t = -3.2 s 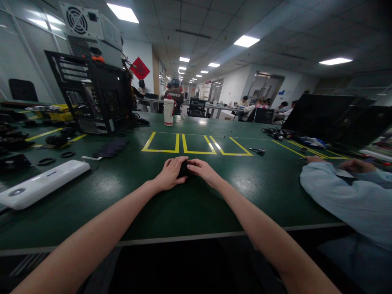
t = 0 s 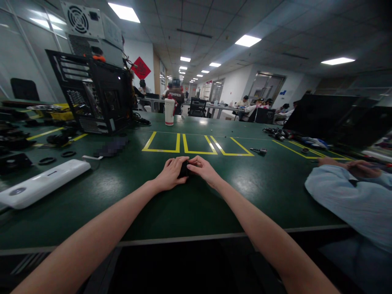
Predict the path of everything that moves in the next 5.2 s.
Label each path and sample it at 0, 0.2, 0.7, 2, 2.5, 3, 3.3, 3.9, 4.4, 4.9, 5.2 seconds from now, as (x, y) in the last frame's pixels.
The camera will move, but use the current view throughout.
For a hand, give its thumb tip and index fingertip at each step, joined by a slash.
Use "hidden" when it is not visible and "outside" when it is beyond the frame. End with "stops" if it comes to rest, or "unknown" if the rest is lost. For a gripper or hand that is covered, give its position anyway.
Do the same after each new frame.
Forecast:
right hand: (188, 167)/(189, 164) (188, 167)/(188, 163) (188, 167)/(188, 163) (188, 170)/(188, 163) (189, 168)/(188, 162) (189, 167)/(188, 162) (189, 170)/(189, 163) (189, 175)/(189, 163) (189, 170)/(189, 164) (188, 173)/(189, 163) (188, 165)/(188, 162)

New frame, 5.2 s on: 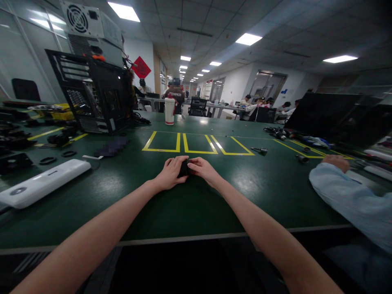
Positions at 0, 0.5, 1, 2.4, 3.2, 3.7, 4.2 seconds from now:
right hand: (188, 164)/(189, 162) (189, 166)/(189, 162) (189, 167)/(190, 162) (188, 171)/(188, 162) (189, 169)/(190, 163) (189, 171)/(190, 163) (189, 173)/(190, 163)

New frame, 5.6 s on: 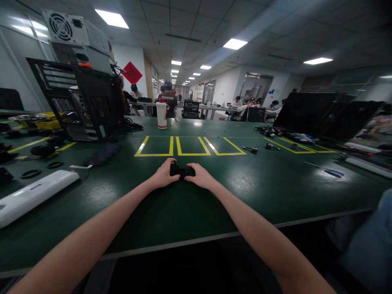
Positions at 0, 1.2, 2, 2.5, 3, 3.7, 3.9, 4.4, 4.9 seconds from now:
small black plastic assembly: (181, 171) (206, 171) (91, 205) (70, 210) (46, 217) (179, 169) (179, 169) (177, 168) (176, 169)
left hand: (179, 175)/(177, 160) (209, 179)/(210, 165) (99, 207)/(108, 191) unknown
right hand: (185, 178)/(185, 165) (208, 172)/(207, 163) (217, 189)/(213, 181) (213, 190)/(209, 184) (209, 192)/(205, 186) (181, 170)/(181, 165) (181, 170)/(181, 165) (183, 171)/(180, 162) (182, 169)/(181, 162)

